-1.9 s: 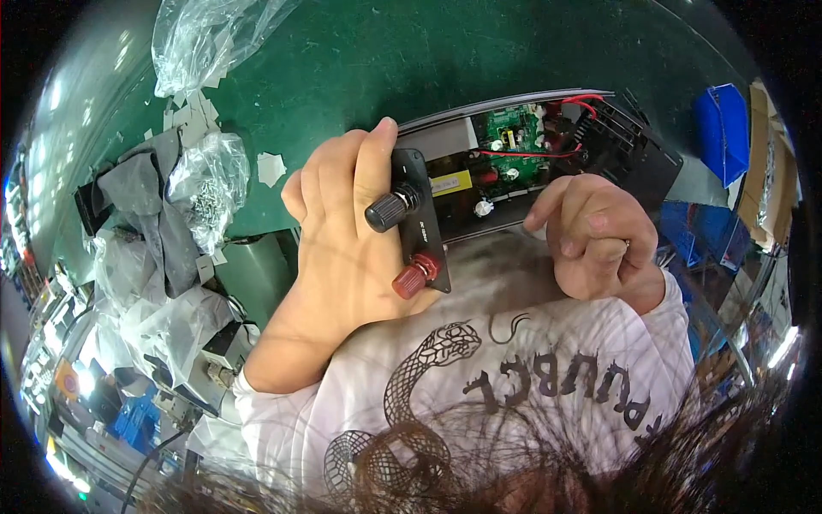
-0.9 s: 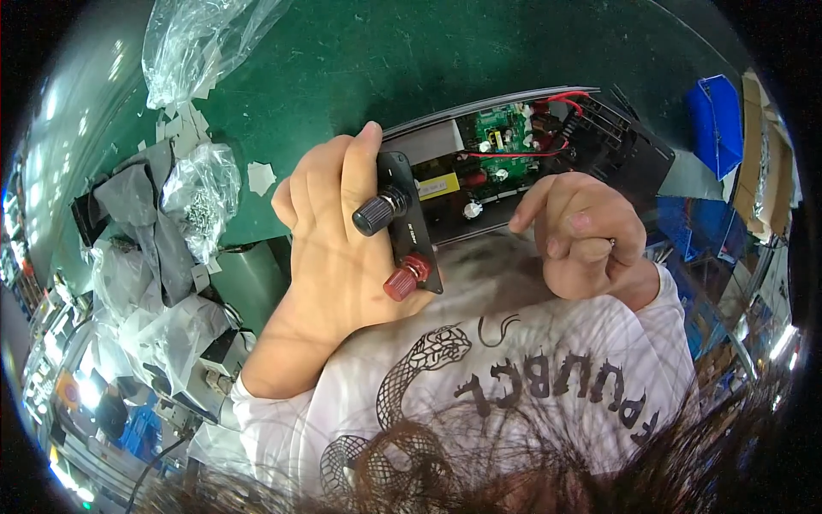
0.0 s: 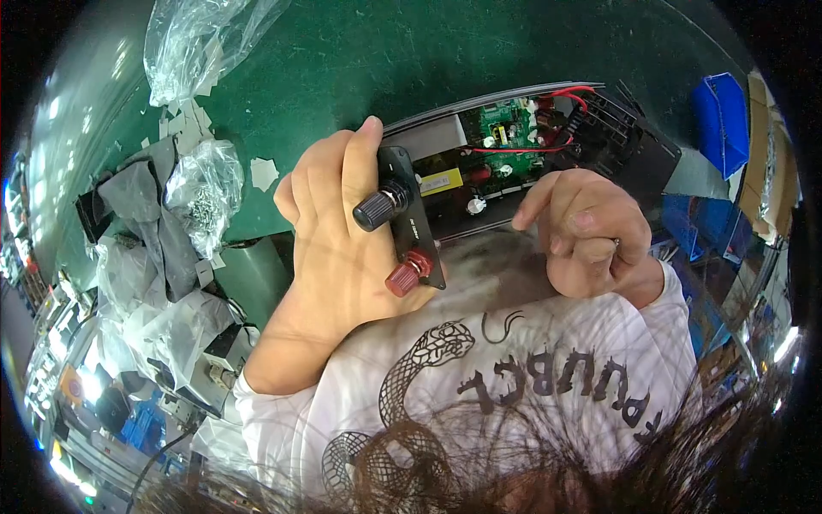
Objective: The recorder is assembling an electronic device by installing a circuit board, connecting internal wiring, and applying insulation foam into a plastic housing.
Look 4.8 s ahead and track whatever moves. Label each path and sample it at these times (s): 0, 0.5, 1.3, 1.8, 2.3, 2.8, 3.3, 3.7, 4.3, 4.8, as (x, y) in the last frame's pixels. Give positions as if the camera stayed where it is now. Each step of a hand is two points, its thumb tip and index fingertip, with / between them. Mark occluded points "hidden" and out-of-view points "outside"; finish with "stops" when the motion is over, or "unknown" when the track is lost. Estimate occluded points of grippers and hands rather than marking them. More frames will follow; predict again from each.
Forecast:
open black inverter housing with circuit board: (493, 168) (509, 161) (506, 159) (508, 161) (509, 161) (512, 161) (515, 160) (512, 151) (505, 149) (505, 149)
left hand: (416, 245)/(368, 116) (398, 251)/(354, 125) (404, 251)/(362, 126) (407, 248)/(365, 123) (408, 246)/(368, 121) unknown
right hand: (584, 242)/(563, 219) (554, 312)/(547, 320) (518, 265)/(519, 264) (513, 269)/(518, 263) (513, 267)/(517, 262) (514, 267)/(518, 263) (523, 267)/(526, 264) (552, 260)/(546, 248) (496, 297)/(505, 282) (502, 318)/(506, 302)

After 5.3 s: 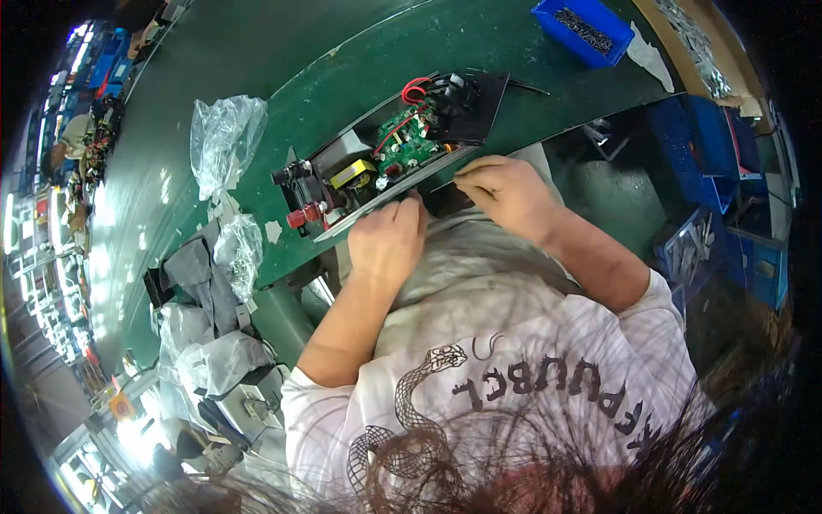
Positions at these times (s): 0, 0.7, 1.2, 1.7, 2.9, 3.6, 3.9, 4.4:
open black inverter housing with circuit board: (389, 154) (387, 159) (386, 157) (384, 154) (396, 177) (390, 176) (387, 176) (399, 169)
left hand: (420, 206)/(414, 210) (424, 201)/(413, 216) (423, 202)/(416, 209) (412, 203)/(412, 188) (423, 240)/(418, 228) (424, 238)/(418, 226) (423, 231)/(421, 209) (435, 212)/(431, 201)
right hand: (466, 191)/(457, 183) (456, 188)/(443, 176) (458, 192)/(442, 176) (454, 180)/(453, 163) (477, 223)/(473, 201) (468, 206)/(469, 200) (479, 212)/(473, 198) (473, 193)/(457, 170)

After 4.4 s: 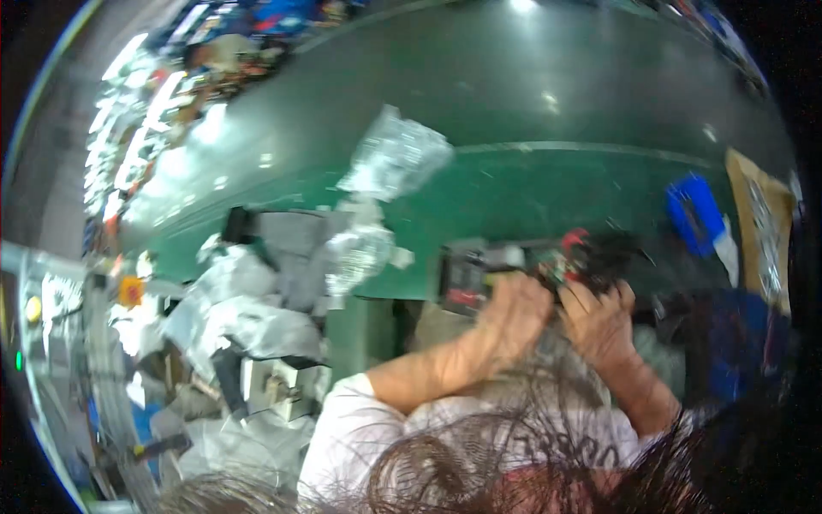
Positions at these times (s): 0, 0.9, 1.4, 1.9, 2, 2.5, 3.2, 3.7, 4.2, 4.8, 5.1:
open black inverter housing with circuit board: (539, 270) (529, 271) (539, 277) (539, 288) (540, 289) stops
left hand: (533, 314)/(534, 305) (525, 317)/(525, 304) (555, 302)/(550, 293) (549, 316)/(552, 300) (547, 316)/(552, 300) (549, 314)/(545, 300) (554, 325)/(544, 322) (554, 322)/(547, 318) (558, 314)/(548, 311) (559, 322)/(555, 309) (554, 334)/(559, 309)
right hand: (571, 313)/(570, 291) (595, 320)/(599, 309) (635, 259)/(640, 255) stops

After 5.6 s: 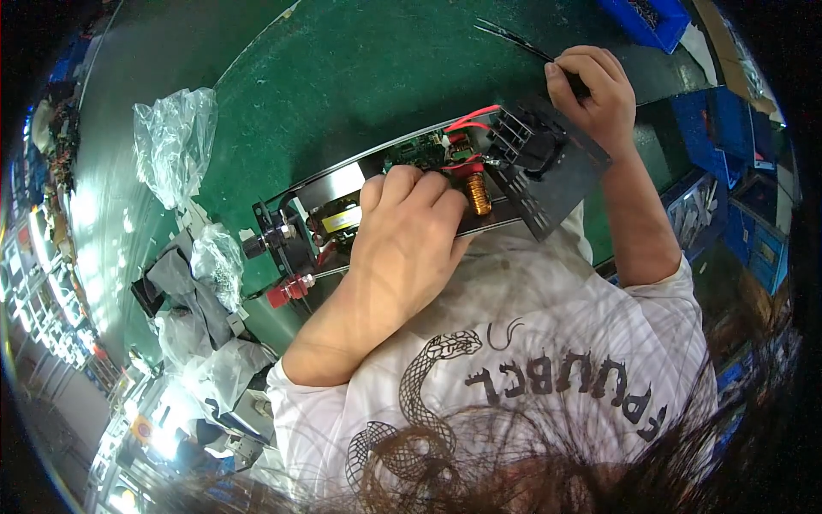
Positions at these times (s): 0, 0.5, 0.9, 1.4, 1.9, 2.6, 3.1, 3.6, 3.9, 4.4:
open black inverter housing with circuit board: (415, 195) (415, 194) (412, 197) (414, 199) (415, 203) (414, 201) (414, 201) (414, 194) (405, 166) (358, 109)
left hand: (459, 235)/(456, 209) (451, 236)/(443, 208) (445, 241)/(436, 222) (448, 243)/(435, 227) (450, 251)/(438, 233) (450, 252)/(437, 230) (459, 251)/(445, 230) (470, 246)/(441, 218) (471, 204)/(447, 192) (450, 127)/(408, 128)

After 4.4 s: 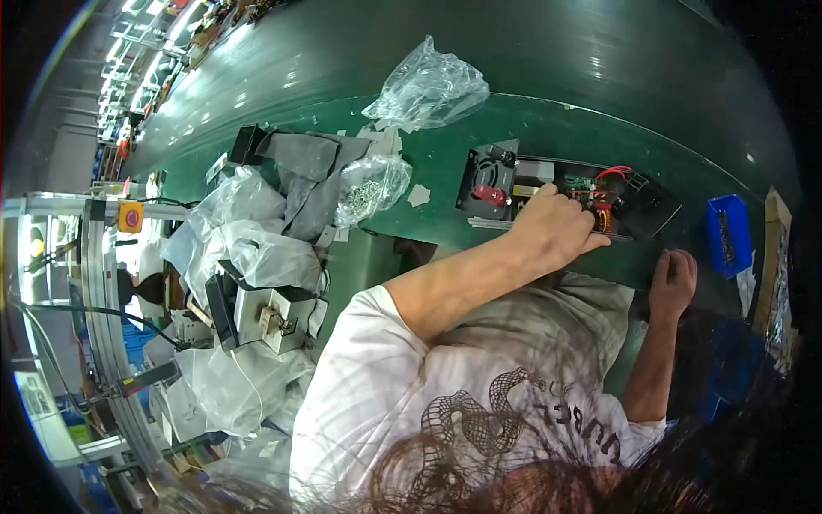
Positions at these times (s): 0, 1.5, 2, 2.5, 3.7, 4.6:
left hand: (598, 247)/(573, 229) (356, 187)/(350, 186) (489, 263)/(490, 276) (484, 249)/(493, 258) (477, 242)/(495, 253) (348, 188)/(349, 191)
right hand: (667, 253)/(668, 255) (669, 251)/(671, 254) (503, 294)/(507, 285) (506, 272)/(511, 266) (532, 233)/(546, 240) (542, 228)/(550, 219)

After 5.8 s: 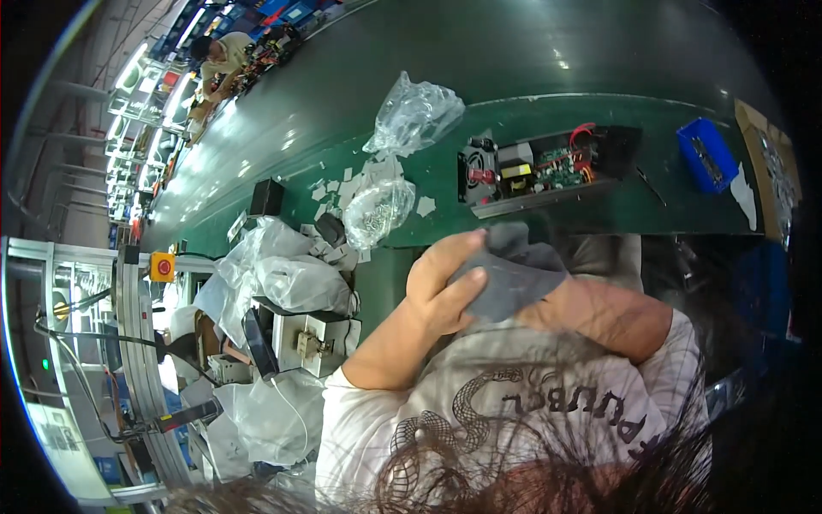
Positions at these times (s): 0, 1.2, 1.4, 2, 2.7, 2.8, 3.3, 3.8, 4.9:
gray cloth: (511, 272) (573, 222) (506, 269) (535, 242) (498, 279) (513, 281) (542, 236) (532, 241) (506, 211)
left hand: (494, 289)/(484, 267) (474, 240)/(508, 218) (480, 239)/(512, 233) (462, 221)/(509, 195) (499, 257)/(517, 244) (512, 281)/(517, 262) (477, 254)/(488, 237) (514, 260)/(525, 248) (500, 211)/(508, 187)
right hand: (492, 292)/(475, 258) (585, 228)/(585, 203) (523, 311)/(502, 255) (539, 267)/(540, 224) (529, 301)/(522, 297) (536, 296)/(532, 289) (557, 260)/(547, 227) (544, 257)/(544, 234) (527, 248)/(531, 238)

